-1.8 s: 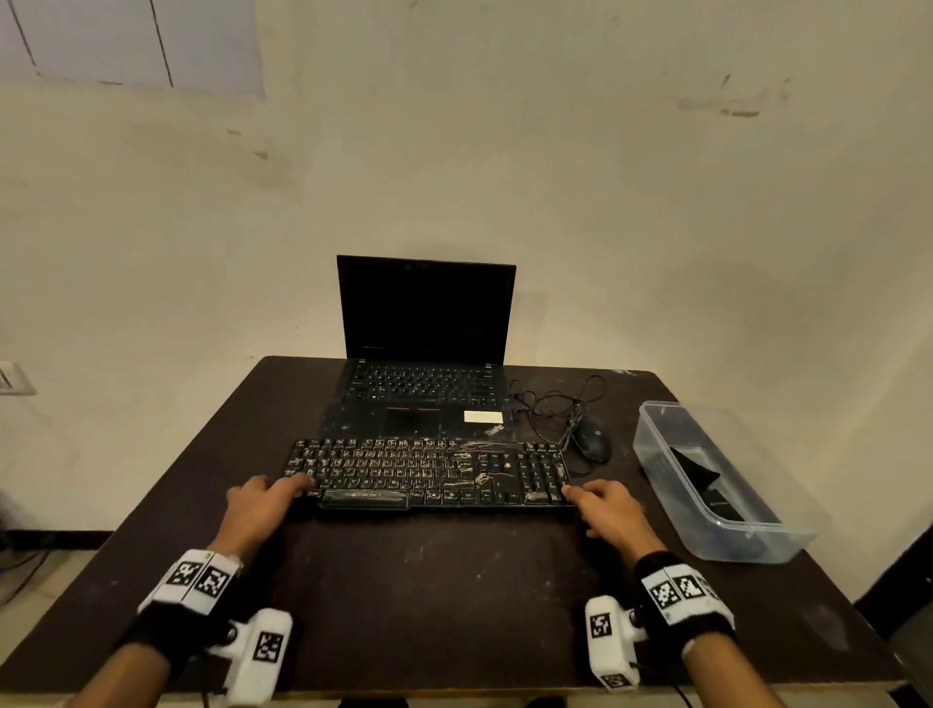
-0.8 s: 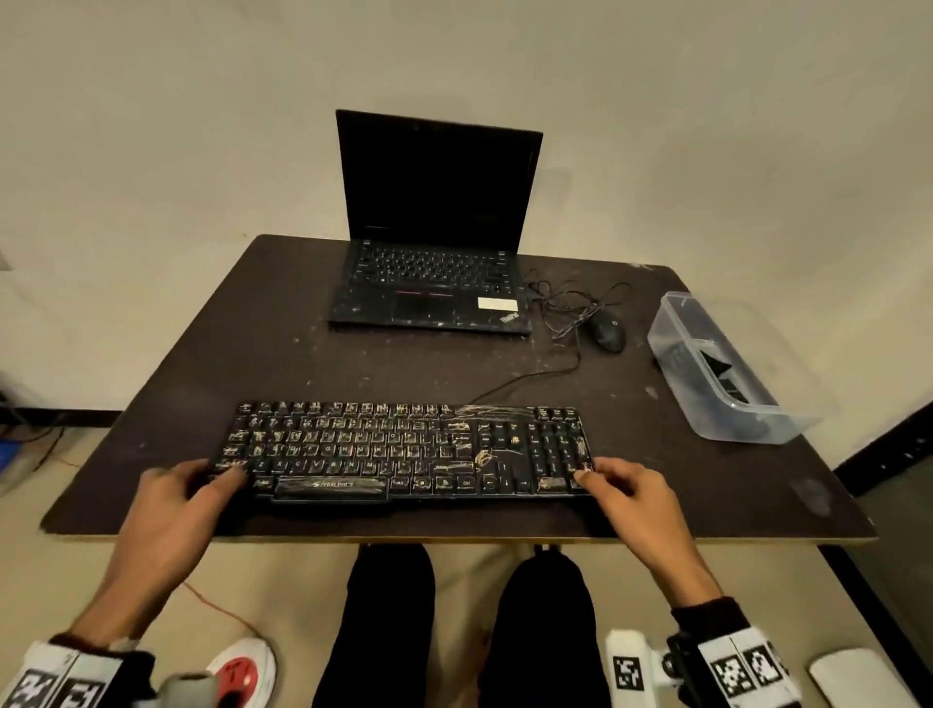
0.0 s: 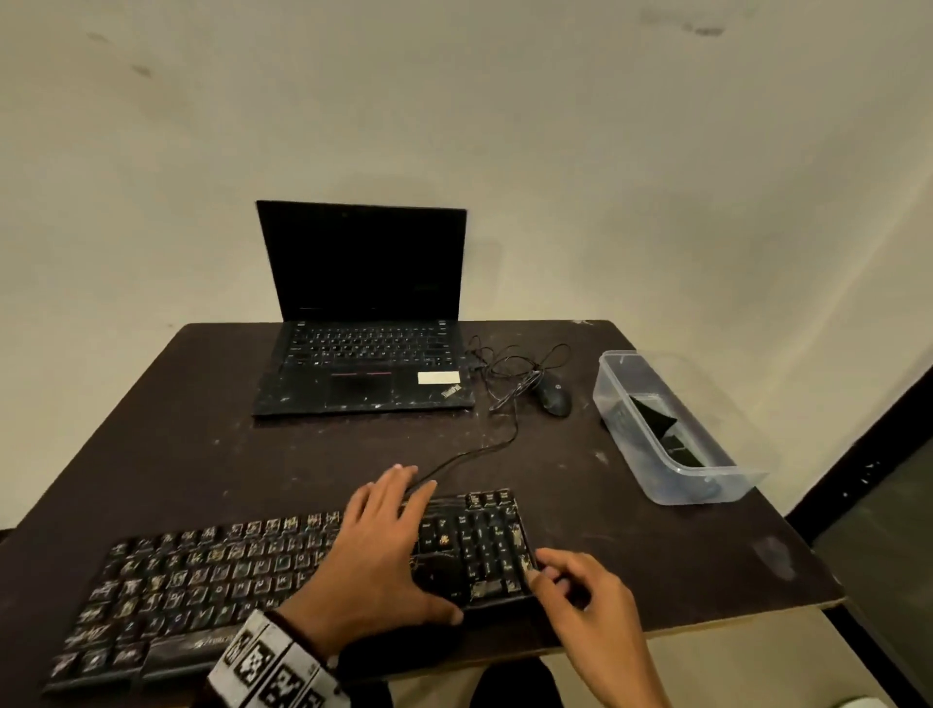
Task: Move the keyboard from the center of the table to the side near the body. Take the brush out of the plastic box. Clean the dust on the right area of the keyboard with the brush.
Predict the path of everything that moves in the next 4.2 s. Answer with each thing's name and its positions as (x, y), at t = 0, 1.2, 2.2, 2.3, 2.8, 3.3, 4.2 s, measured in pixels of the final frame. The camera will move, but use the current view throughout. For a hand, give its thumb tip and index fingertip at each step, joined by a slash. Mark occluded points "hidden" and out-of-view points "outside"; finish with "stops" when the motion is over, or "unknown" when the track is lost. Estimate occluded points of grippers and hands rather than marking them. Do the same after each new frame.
black retractable cleaning brush: (681, 453) (671, 444) (547, 524) (541, 521) (572, 535) (586, 534) (587, 540)
left hand: (468, 612)/(433, 466) (468, 606)/(429, 475) (458, 616)/(413, 497) (454, 623)/(405, 513) (458, 616)/(403, 522) (462, 613)/(408, 512) (466, 621)/(411, 489)
right hand: (528, 573)/(530, 555) (668, 450)/(687, 445) (557, 508)/(532, 509) (552, 513)/(527, 506) (564, 541)/(561, 509) (579, 534)/(573, 516) (570, 546)/(577, 523)

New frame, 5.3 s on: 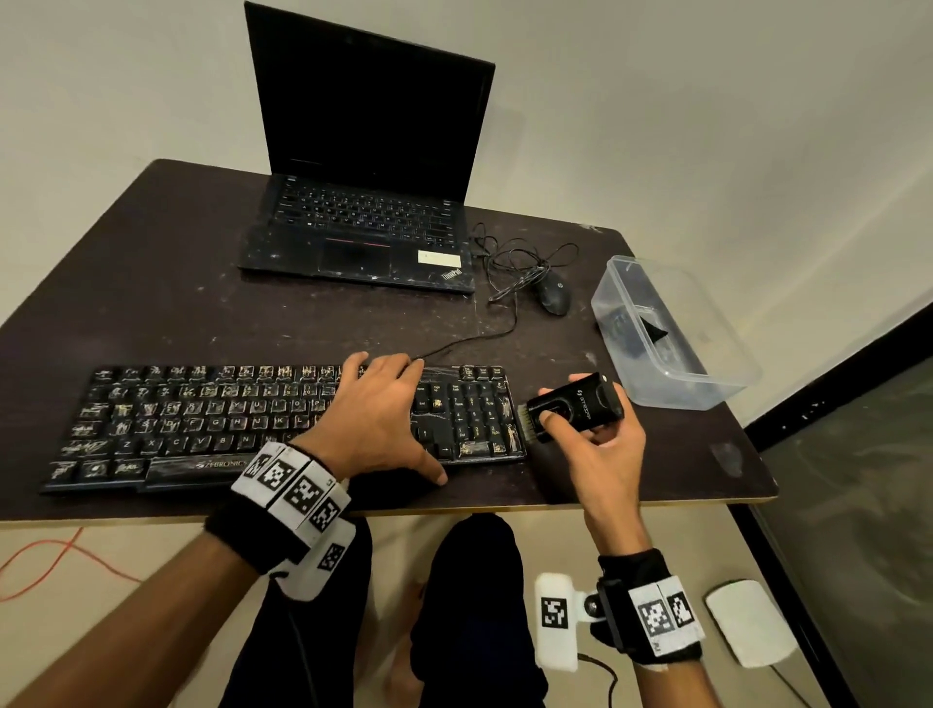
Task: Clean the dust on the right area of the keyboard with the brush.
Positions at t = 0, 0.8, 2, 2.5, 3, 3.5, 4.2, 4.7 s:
black wired keyboard: (292, 425) (268, 452) stops
black retractable cleaning brush: (571, 407) (534, 356) (522, 355) (513, 355) (510, 356) (519, 351) stops
left hand: (453, 475)/(421, 352) (456, 498)/(418, 390) stops
right hand: (547, 418)/(571, 386) (513, 374)/(526, 342) (504, 378)/(511, 342) (500, 379)/(502, 343) (500, 377)/(501, 343) (502, 377)/(504, 341) (510, 380)/(507, 342) (511, 379)/(504, 350)

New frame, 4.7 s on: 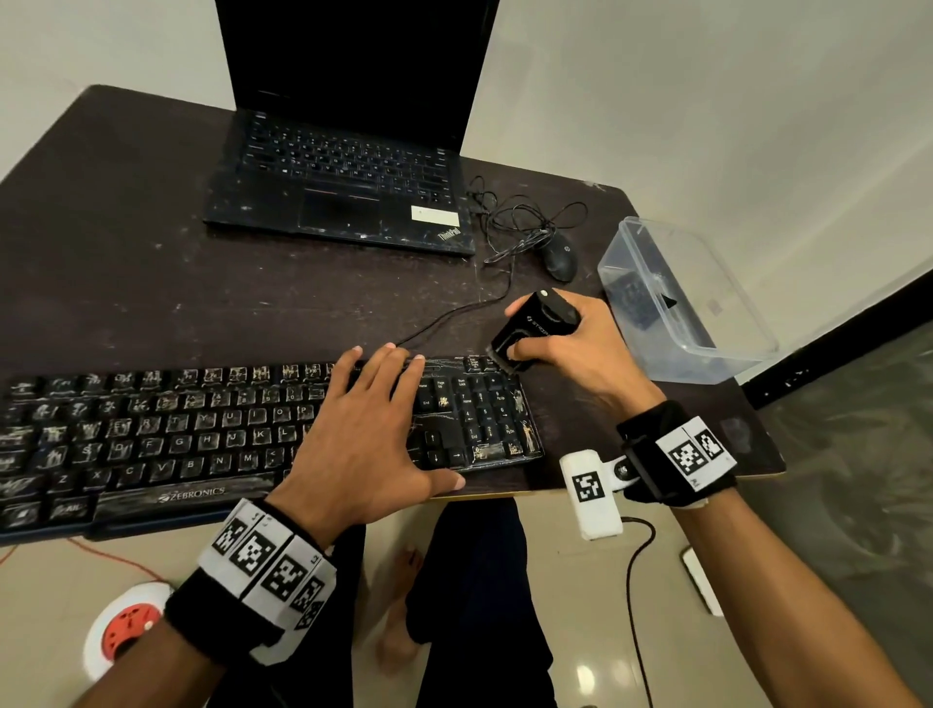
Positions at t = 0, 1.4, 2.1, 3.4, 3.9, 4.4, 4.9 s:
black retractable cleaning brush: (532, 328) (523, 335) (518, 323) (494, 332) (499, 322) (486, 323) (489, 338)
right hand: (522, 354)/(515, 322) (515, 359)/(512, 318) (508, 356)/(502, 313) (484, 359)/(482, 315) (482, 353)/(479, 313) (472, 352)/(467, 313) (482, 361)/(472, 321)

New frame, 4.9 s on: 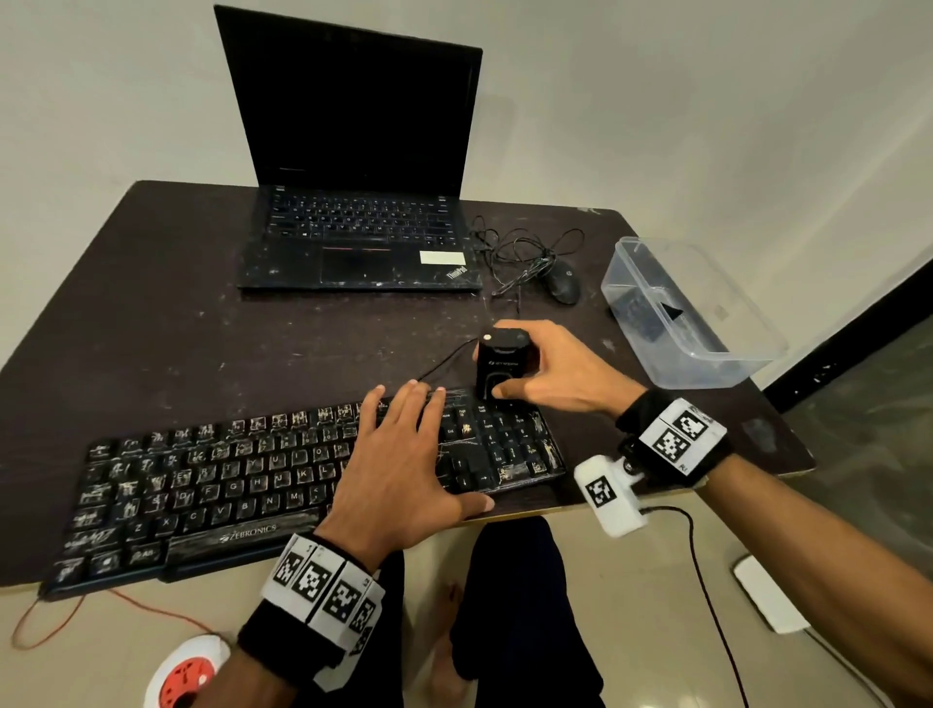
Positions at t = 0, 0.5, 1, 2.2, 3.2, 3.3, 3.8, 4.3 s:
black retractable cleaning brush: (503, 365) (518, 361) (532, 354) (554, 376) (561, 379) (553, 384) (559, 389) (560, 388)
right hand: (498, 387)/(486, 351) (511, 387)/(498, 352) (519, 385)/(508, 348) (542, 400)/(539, 369) (544, 409)/(547, 377) (541, 415)/(546, 383) stops

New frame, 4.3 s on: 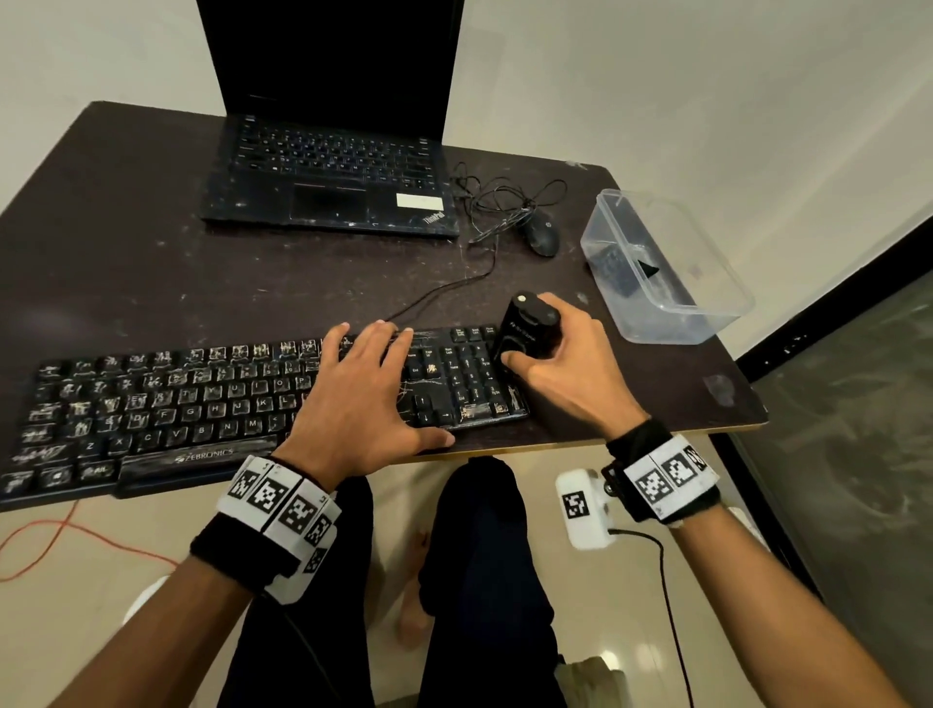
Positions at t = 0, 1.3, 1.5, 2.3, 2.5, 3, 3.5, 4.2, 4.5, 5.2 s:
black retractable cleaning brush: (526, 331) (538, 339) (546, 342) (537, 359) (535, 353) (528, 349) (534, 352) (505, 363) (501, 364) (502, 347)
right hand: (509, 360)/(517, 326) (518, 367)/(526, 335) (525, 369)/(534, 336) (519, 383)/(526, 350) (511, 380)/(519, 346) (506, 375)/(510, 339) (511, 379)/(512, 339) (483, 392)/(482, 356) (476, 385)/(480, 350) (477, 366)/(522, 272)

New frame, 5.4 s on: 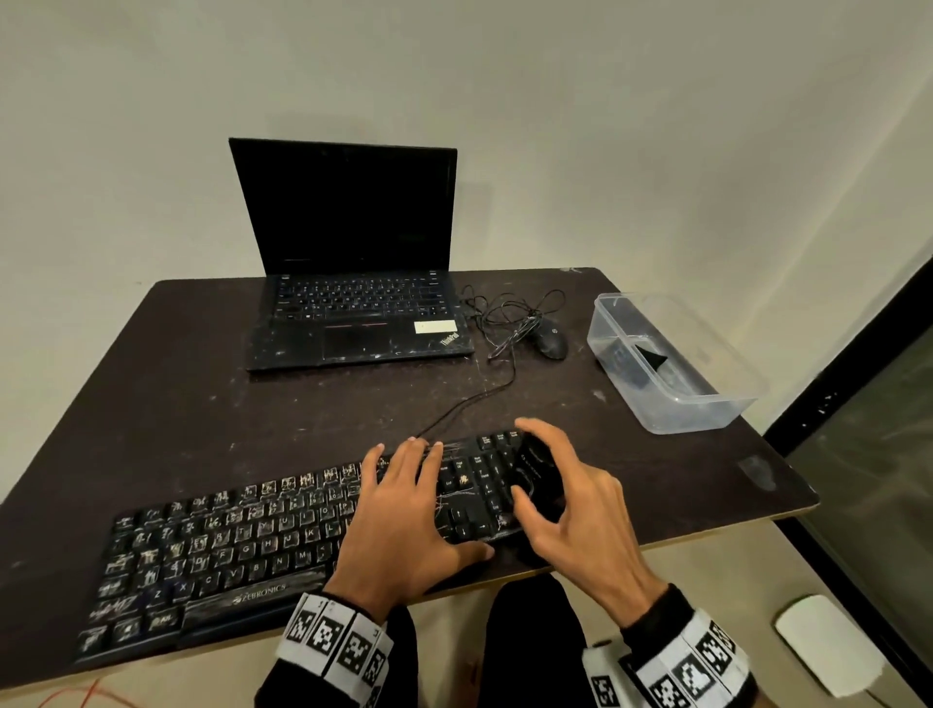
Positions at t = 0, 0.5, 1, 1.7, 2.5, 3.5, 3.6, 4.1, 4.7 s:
black wired keyboard: (321, 539) (318, 535) (309, 539) (301, 540) (290, 540) stops
black retractable cleaning brush: (535, 473) (538, 478) (530, 466) (519, 488) (511, 493) (510, 480) (519, 458) (514, 445) (497, 452)
left hand: (494, 548)/(438, 443) (493, 547)/(436, 441) (492, 547)/(436, 443) (492, 541)/(435, 439) (435, 557)/(378, 491) stops
right hand: (515, 491)/(522, 414) (520, 505)/(516, 434) (519, 495)/(503, 432) (506, 514)/(498, 449) (498, 516)/(489, 450) (501, 504)/(493, 442) (505, 484)/(500, 425) (502, 471)/(495, 412) (488, 476)/(477, 416)

